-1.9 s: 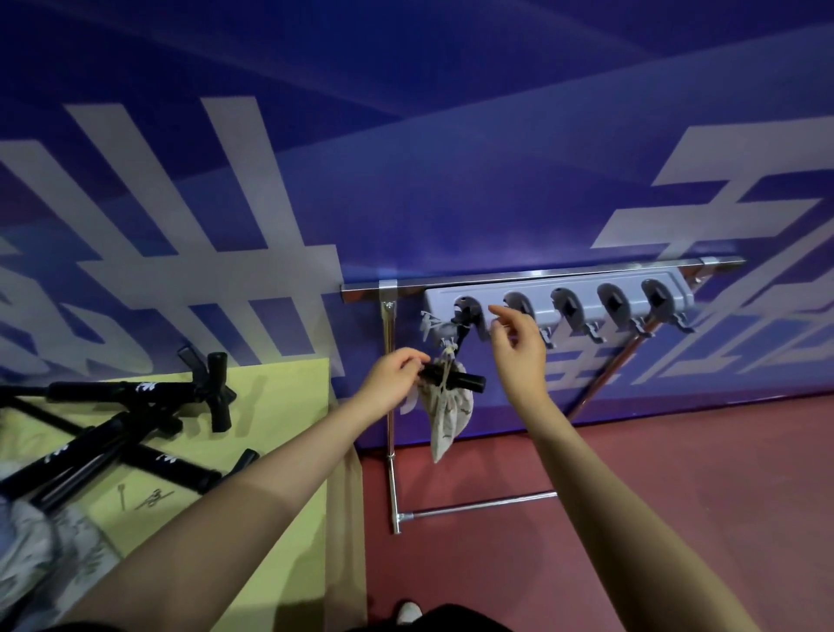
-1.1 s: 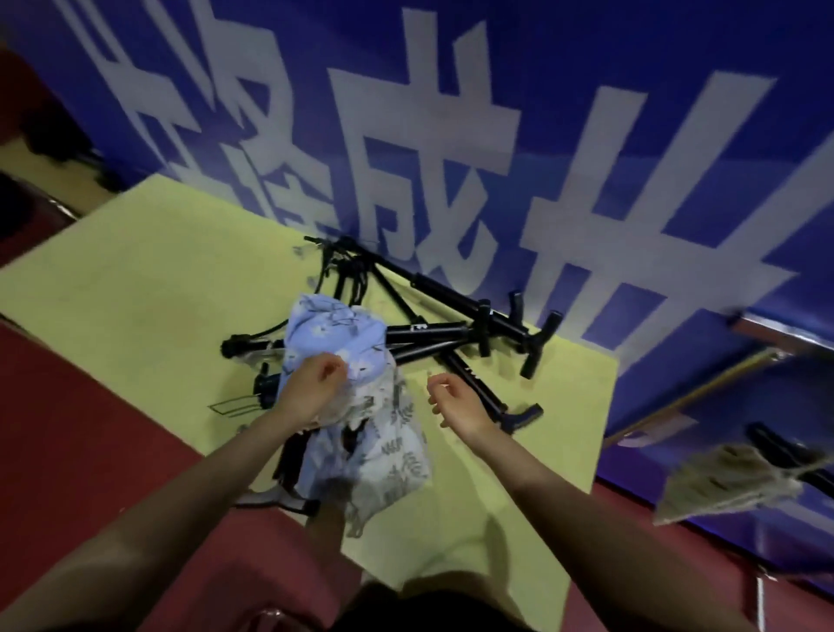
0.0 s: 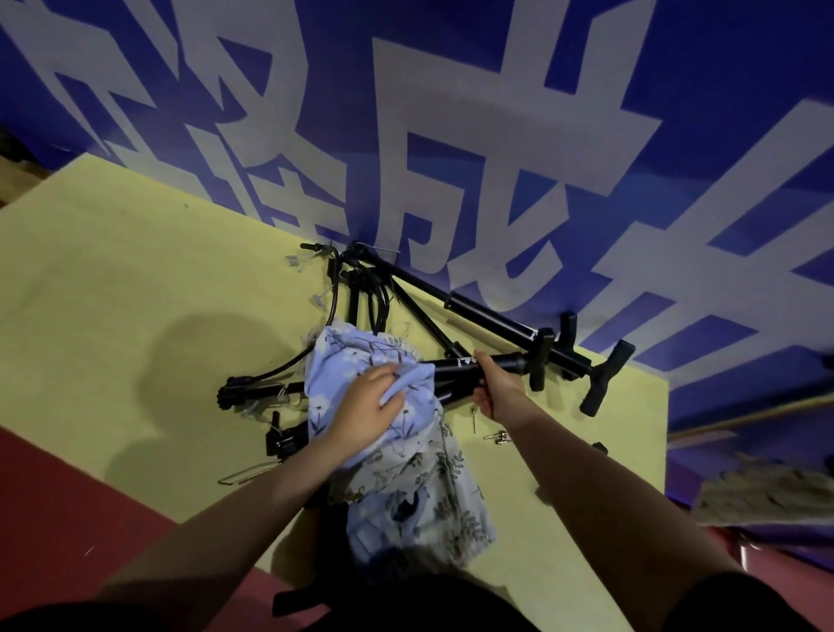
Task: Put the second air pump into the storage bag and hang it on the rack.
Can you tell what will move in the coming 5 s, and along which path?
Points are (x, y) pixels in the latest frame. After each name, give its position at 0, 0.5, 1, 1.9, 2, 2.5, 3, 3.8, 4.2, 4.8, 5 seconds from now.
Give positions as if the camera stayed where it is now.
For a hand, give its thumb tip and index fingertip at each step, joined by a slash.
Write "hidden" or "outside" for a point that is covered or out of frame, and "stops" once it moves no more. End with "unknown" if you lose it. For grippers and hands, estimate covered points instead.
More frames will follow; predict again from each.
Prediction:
blue floral drawstring bag: (371, 384) (366, 389) (399, 338) (469, 442) (478, 439) (493, 434) (514, 430) (399, 497) (406, 499) (410, 504) (411, 505)
left hand: (405, 389)/(401, 390) (369, 365)/(378, 371) (363, 290)/(388, 302) (428, 405)/(434, 424) (460, 417)/(451, 425) (506, 450)/(475, 411) (571, 375)/(590, 378) (429, 448)/(407, 435) (429, 445)/(411, 464) (424, 451)/(413, 476) (421, 453)/(415, 476)
right hand: (470, 351)/(478, 379) (453, 361)/(446, 390) (432, 316)/(413, 322) (504, 421)/(495, 446) (516, 455)/(517, 473) (548, 511)/(535, 514) (561, 408)/(567, 397) (506, 478)/(506, 486) (509, 452)/(508, 439) (508, 447)/(503, 447) (513, 462)/(507, 451)

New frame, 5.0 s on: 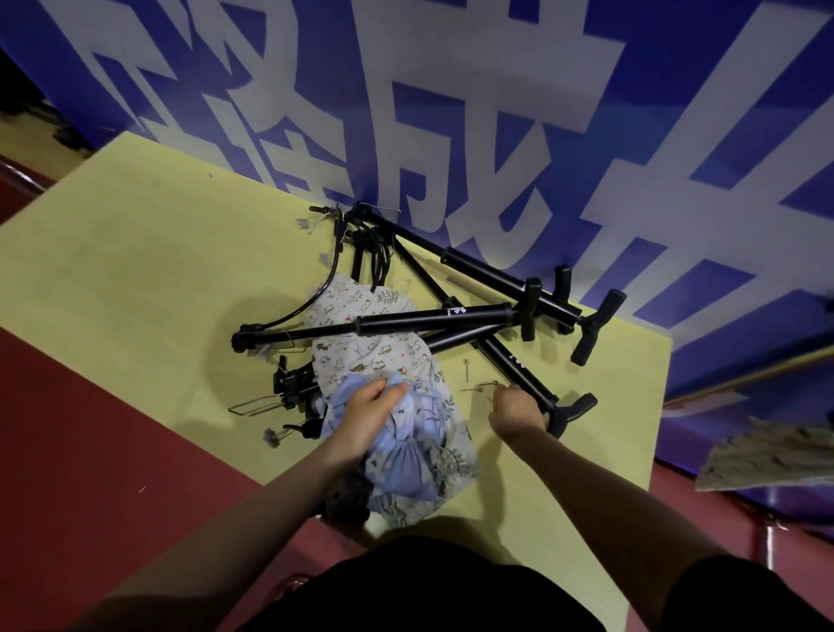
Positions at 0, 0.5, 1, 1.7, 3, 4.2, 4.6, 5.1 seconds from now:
blue floral drawstring bag: (401, 440) (399, 448) (417, 394) (471, 410) (511, 482) stops
black air pump: (391, 322) (391, 322) (391, 322) (391, 322) (388, 326) (423, 306) (404, 298) (416, 305)
small metal inflation needle: (494, 384) (439, 415) hidden hidden hidden hidden hidden hidden
left hand: (404, 387)/(400, 409) (406, 385)/(414, 388) (414, 313)/(426, 308) (450, 363)/(452, 383) (429, 327)/(417, 329) (425, 288)/(421, 277) (267, 216)/(217, 173) (246, 230)/(230, 236)
right hand: (503, 410)/(499, 401) (450, 420)/(440, 419) (435, 400)/(420, 403) (483, 430)/(521, 408) (537, 363)/(552, 352) (540, 343)/(538, 363) (541, 340)/(542, 365) (564, 352)/(556, 367)

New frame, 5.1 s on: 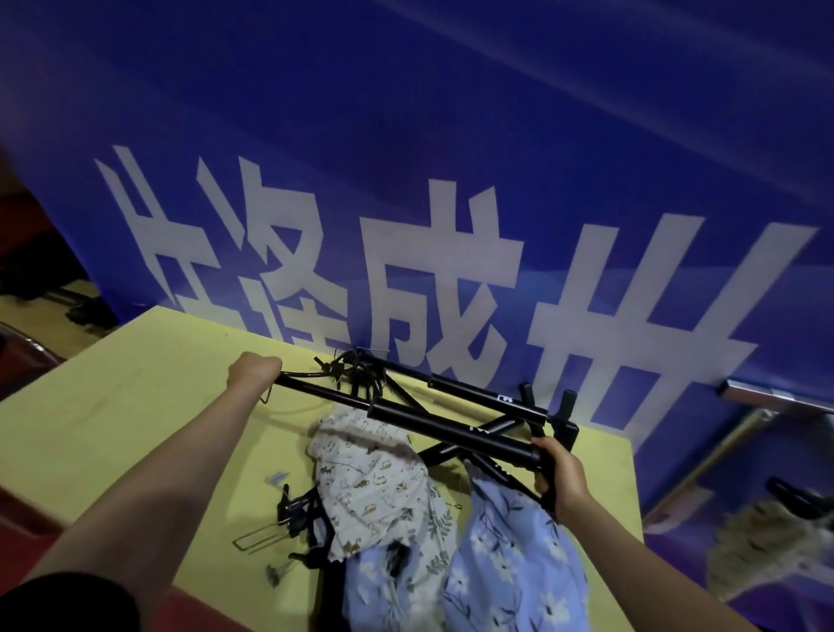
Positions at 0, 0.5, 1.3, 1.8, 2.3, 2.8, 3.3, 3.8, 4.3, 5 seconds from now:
black air pump: (410, 418) (444, 431) (452, 416) (454, 411) (433, 408) (357, 387) (323, 375) (269, 385) (316, 376) (333, 377)
left hand: (277, 366)/(261, 372) (297, 384)/(300, 387) (332, 379)/(343, 373) (366, 376)/(369, 342) (318, 375)/(320, 377) (371, 352)/(369, 360) (336, 341)/(333, 351) (273, 345)/(279, 362) (316, 340)/(321, 346) (342, 348)/(340, 355)
right hand: (535, 444)/(532, 458) (577, 454)/(572, 477) (573, 451)/(556, 469) (546, 443)/(549, 461) (521, 425)/(517, 440) (434, 503)/(430, 450) (360, 401)/(360, 418) (346, 351)/(352, 356) (393, 406)/(391, 426) (425, 445)/(416, 452)

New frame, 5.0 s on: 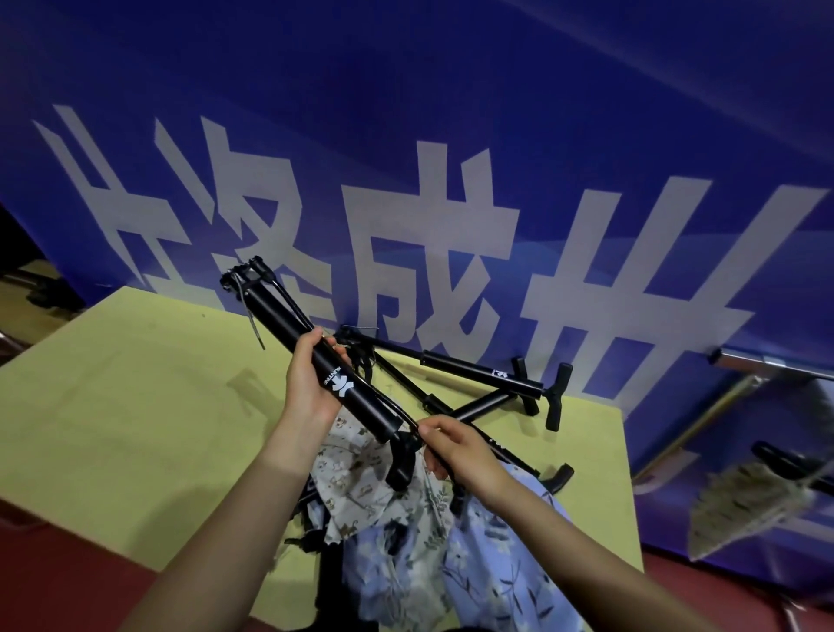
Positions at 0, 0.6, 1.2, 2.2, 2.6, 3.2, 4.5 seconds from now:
blue floral drawstring bag: (506, 563) (506, 563) (506, 563) (506, 563) (506, 563) (506, 563) (574, 494)
black air pump: (321, 361) (346, 349) (365, 344) (412, 366) (438, 402) (567, 413) (609, 429)
left hand: (329, 329)/(326, 338) (349, 312)/(351, 321) (408, 354)/(410, 364) (412, 349)/(429, 360) (449, 391)/(444, 394) (551, 409)/(575, 429) (493, 421)/(510, 426)
right hand: (421, 428)/(411, 435) (429, 410)/(431, 417) (430, 394)/(428, 430) (487, 424)/(502, 441) (518, 463)/(534, 435) (612, 502)/(616, 476) (653, 491)/(661, 484)

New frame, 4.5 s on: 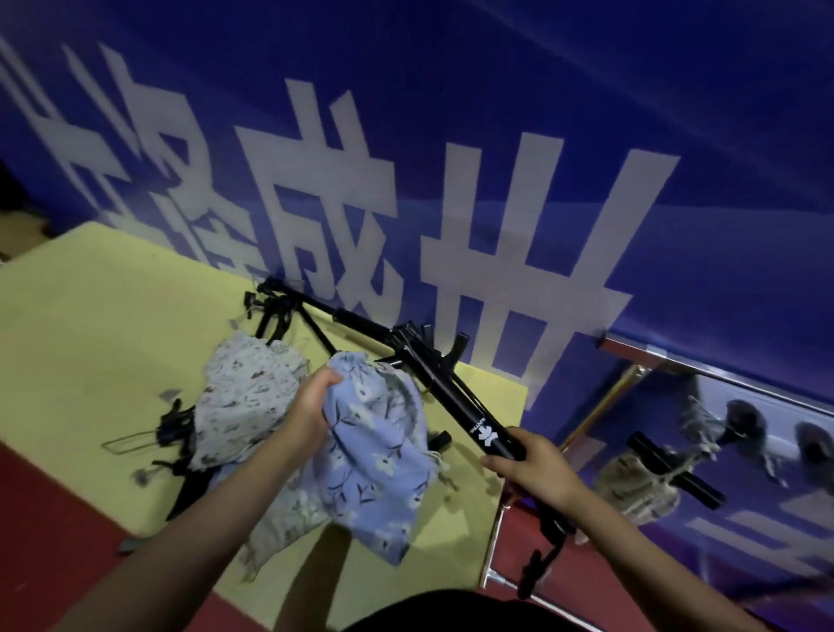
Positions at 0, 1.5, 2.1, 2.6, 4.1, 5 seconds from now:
blue floral drawstring bag: (373, 450) (362, 479) (352, 482) (358, 478) (411, 545) (424, 468)
black air pump: (459, 397) (483, 479) (479, 502) (468, 512) (476, 421) (500, 411)
left hand: (341, 376)/(356, 382) (383, 484)/(364, 482) (365, 494)/(335, 513) (325, 482)/(335, 490) (437, 419)/(460, 441) (420, 380)/(410, 418)
right hand: (481, 461)/(497, 456) (522, 545)/(534, 536) (525, 570)/(528, 546) (515, 573)/(515, 537) (482, 438)/(471, 392) (554, 389)/(539, 379)

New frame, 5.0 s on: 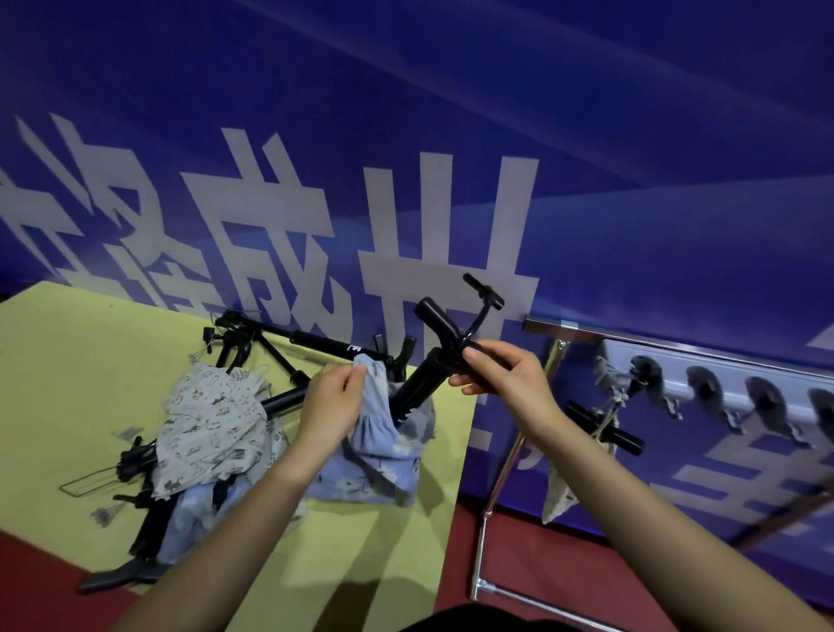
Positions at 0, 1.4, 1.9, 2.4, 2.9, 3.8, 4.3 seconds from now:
blue floral drawstring bag: (371, 446) (388, 493) (385, 497) (391, 502) (387, 509) (388, 505) (401, 505)
black air pump: (425, 378) (382, 419) (381, 420) (403, 424) (411, 433) stops
left hand: (359, 365)/(351, 398) (350, 375)/(362, 381) (349, 377)/(355, 391) (337, 384)/(362, 399) (343, 431)/(350, 437) (340, 403)/(334, 417) (348, 366)/(357, 381)
right hand: (466, 352)/(455, 347) (410, 455)/(420, 468) (442, 353)/(444, 365) (408, 395)/(414, 404) (418, 388)/(419, 396) (428, 385)/(432, 396) (385, 410)/(388, 395)

